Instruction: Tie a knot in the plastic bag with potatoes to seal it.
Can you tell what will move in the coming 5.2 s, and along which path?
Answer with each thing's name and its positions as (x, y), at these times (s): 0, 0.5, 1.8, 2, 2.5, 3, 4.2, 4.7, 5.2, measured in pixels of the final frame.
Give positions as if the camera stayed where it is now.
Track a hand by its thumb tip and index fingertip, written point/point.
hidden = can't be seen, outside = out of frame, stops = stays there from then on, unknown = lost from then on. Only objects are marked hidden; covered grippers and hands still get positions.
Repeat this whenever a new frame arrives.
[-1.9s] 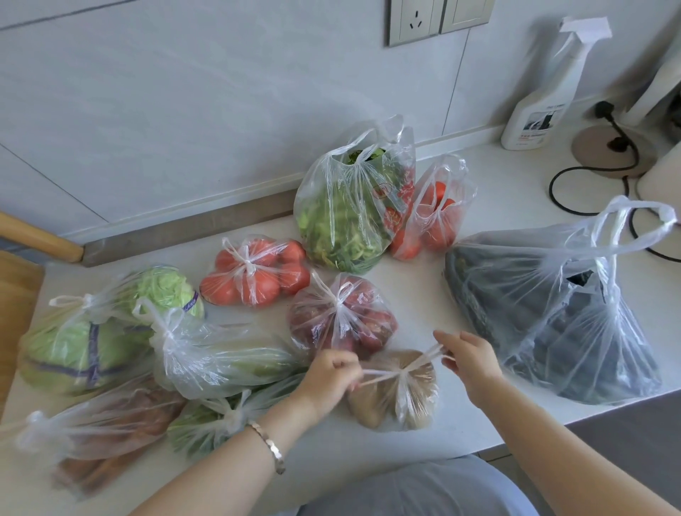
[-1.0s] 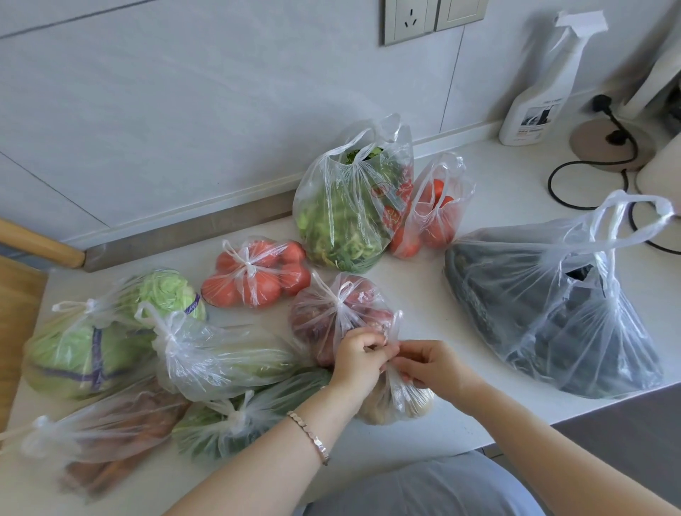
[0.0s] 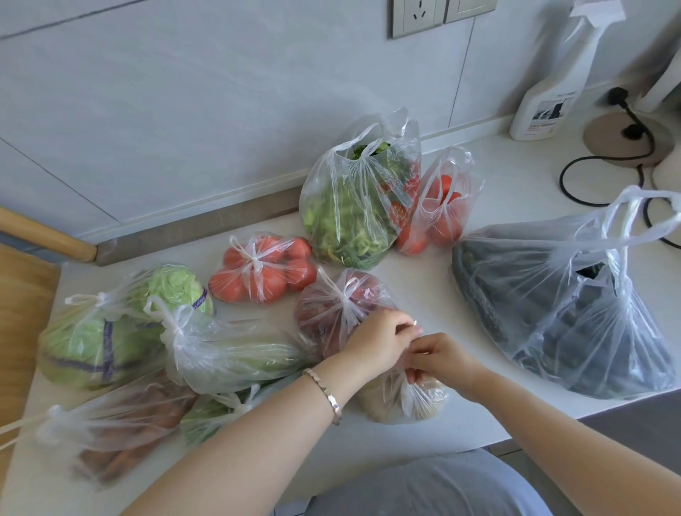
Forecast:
left hand: (420, 327)/(414, 336) (380, 344)/(385, 339) (405, 350)/(410, 350) (391, 342)/(396, 345) (406, 330)/(413, 341) (425, 333)/(423, 327) (406, 342)/(411, 344) (406, 341)/(403, 349) (404, 346)/(407, 342)
right hand: (396, 359)/(394, 367) (401, 347)/(396, 355) (410, 342)/(403, 346) (418, 336)/(407, 342) (403, 344)/(409, 361) (406, 347)/(404, 358) (416, 354)/(401, 347) (407, 352)/(415, 343) (406, 364)/(395, 353)

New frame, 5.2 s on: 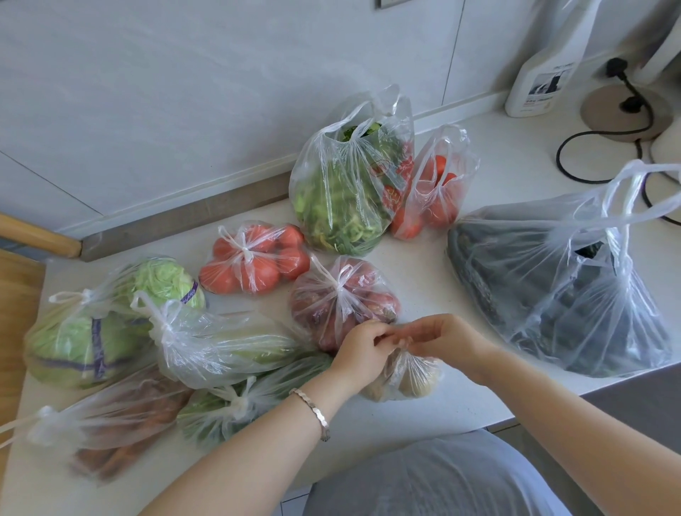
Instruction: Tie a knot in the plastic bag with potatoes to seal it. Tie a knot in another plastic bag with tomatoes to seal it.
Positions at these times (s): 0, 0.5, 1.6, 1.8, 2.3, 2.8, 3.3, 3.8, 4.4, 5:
clear bag of tomatoes: (431, 190) (431, 190) (443, 176) (440, 167) (437, 164) (450, 272) (458, 302) (320, 330) (319, 345) (311, 355)
left hand: (401, 333)/(404, 329) (387, 334)/(390, 342) (438, 177)/(424, 184) (408, 141)/(412, 164) (379, 134)/(397, 142) (423, 207)/(438, 177) (425, 269)/(441, 195) (332, 274)/(333, 270) (296, 363)/(297, 366) (305, 335)/(289, 344)
right hand: (403, 351)/(392, 341) (417, 363)/(412, 362) (443, 142)/(466, 120) (457, 113)/(480, 111) (474, 74)/(467, 106) (473, 195)/(451, 191) (409, 246)/(402, 247) (296, 271)/(315, 275) (371, 318)/(375, 319) (314, 304)/(345, 307)

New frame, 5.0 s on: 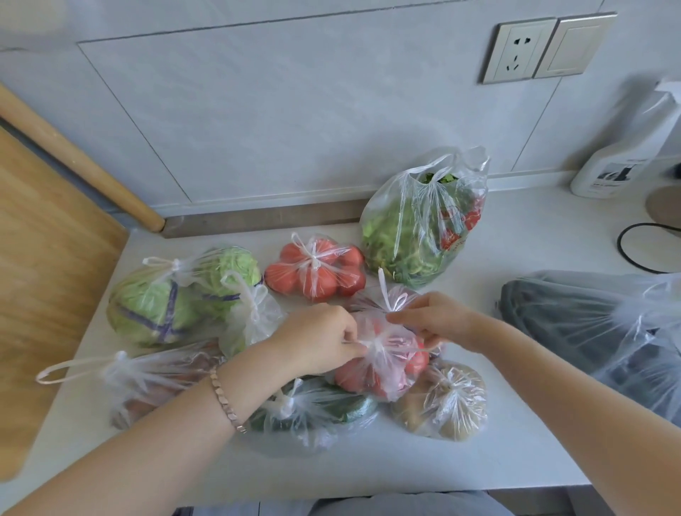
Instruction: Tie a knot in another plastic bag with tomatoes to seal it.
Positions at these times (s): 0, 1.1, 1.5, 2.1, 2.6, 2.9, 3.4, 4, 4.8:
left hand: (375, 341)/(355, 347) (378, 307)/(378, 290) (382, 299)/(380, 303) (374, 269)/(391, 281) (382, 305)/(384, 301) (365, 326)/(362, 311) (380, 326)/(379, 324) (380, 318)/(376, 326) (370, 319)/(369, 326)
right hand: (382, 317)/(414, 325) (396, 282)/(385, 277) (384, 305)/(378, 290) (367, 319)/(367, 338) (375, 317)/(372, 326) (379, 313)/(373, 319) (380, 316)/(379, 326) (375, 316)/(382, 300) (374, 329)/(370, 326)

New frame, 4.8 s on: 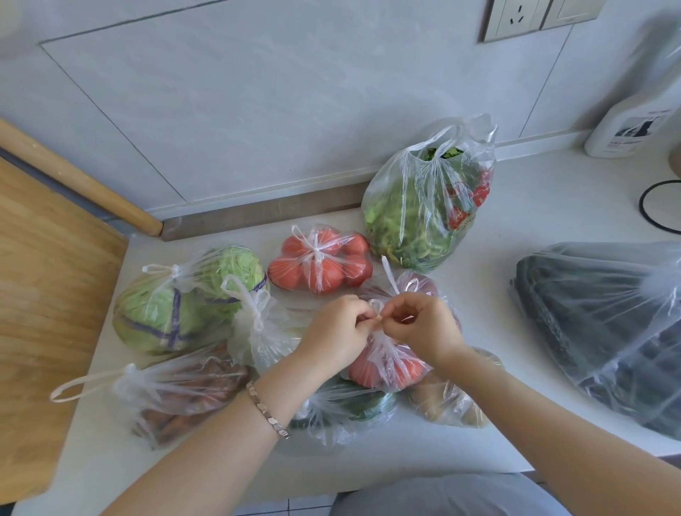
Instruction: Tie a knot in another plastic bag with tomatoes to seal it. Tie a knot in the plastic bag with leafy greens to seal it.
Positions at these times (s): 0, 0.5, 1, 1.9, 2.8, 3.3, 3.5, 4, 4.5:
clear bag of tomatoes: (386, 359) (392, 361) (393, 363) (380, 333) stops
clear bag of leafy greens: (426, 201) (426, 201) (426, 201) (426, 201) (450, 172) (504, 185) (498, 202) (472, 216) (468, 212)
left hand: (380, 313)/(379, 319) (384, 323)/(389, 324) (377, 328)/(381, 329) (377, 247)/(387, 257) (411, 75)/(404, 86) (475, 130)/(486, 105) (501, 172)/(518, 96) (446, 186)/(430, 193) (452, 176)/(445, 188)
right hand: (384, 322)/(380, 320) (385, 332)/(373, 320) (398, 356)/(389, 348) (452, 257)/(449, 259) (531, 54)/(526, 79) (540, 129)/(511, 128) (517, 147)/(479, 148) (520, 167)/(532, 168) (516, 171)/(533, 164)

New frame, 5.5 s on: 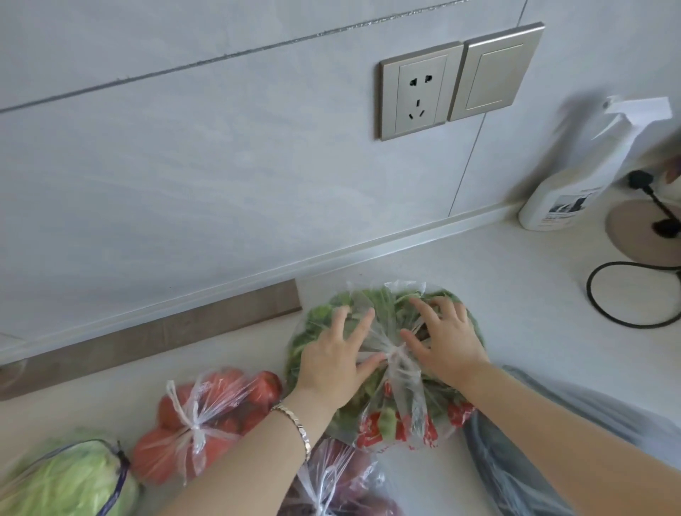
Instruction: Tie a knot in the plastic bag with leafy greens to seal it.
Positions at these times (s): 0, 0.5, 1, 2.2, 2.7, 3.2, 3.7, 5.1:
clear bag of leafy greens: (385, 367) (393, 374) (395, 402) (392, 389) (389, 373) stops
left hand: (385, 349)/(373, 307) (328, 341)/(310, 361) (355, 286)/(374, 271) (393, 329)/(398, 300) (412, 317)/(407, 333) (401, 312)/(396, 313) (400, 326)/(395, 335) (397, 325)/(399, 324)
right hand: (400, 328)/(411, 296) (447, 337)/(469, 340) (407, 298)/(398, 261) (389, 299)/(384, 324) (408, 295)/(402, 315) (400, 313)/(404, 297) (401, 330)/(381, 325) (403, 341)/(389, 332)

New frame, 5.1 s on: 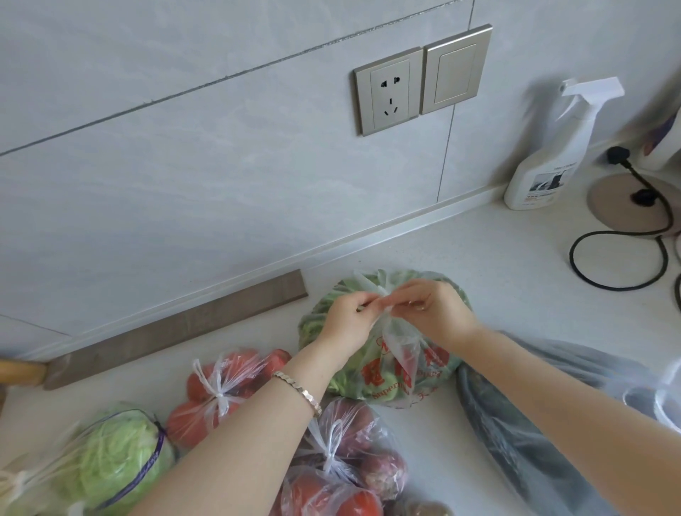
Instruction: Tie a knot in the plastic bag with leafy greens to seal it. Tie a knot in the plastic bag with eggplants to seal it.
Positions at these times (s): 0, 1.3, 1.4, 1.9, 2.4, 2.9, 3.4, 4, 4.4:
clear bag of leafy greens: (385, 343) (373, 335) stops
large bag of dark eggplants: (553, 426) (553, 426) (553, 426) (570, 447) (569, 424) (546, 410) (536, 418) (523, 414) (519, 417)
left hand: (386, 293)/(389, 295) (417, 335)/(420, 339) (469, 358)/(466, 355) outside/(670, 438) (612, 311)/(649, 363) (640, 364)/(662, 324) outside (579, 386)/(589, 426) (605, 445)/(567, 353)
right hand: (392, 306)/(379, 300) (484, 350)/(463, 344) (575, 382)/(547, 367) outside outside outside outside (649, 348)/(679, 344) (618, 380)/(616, 353)

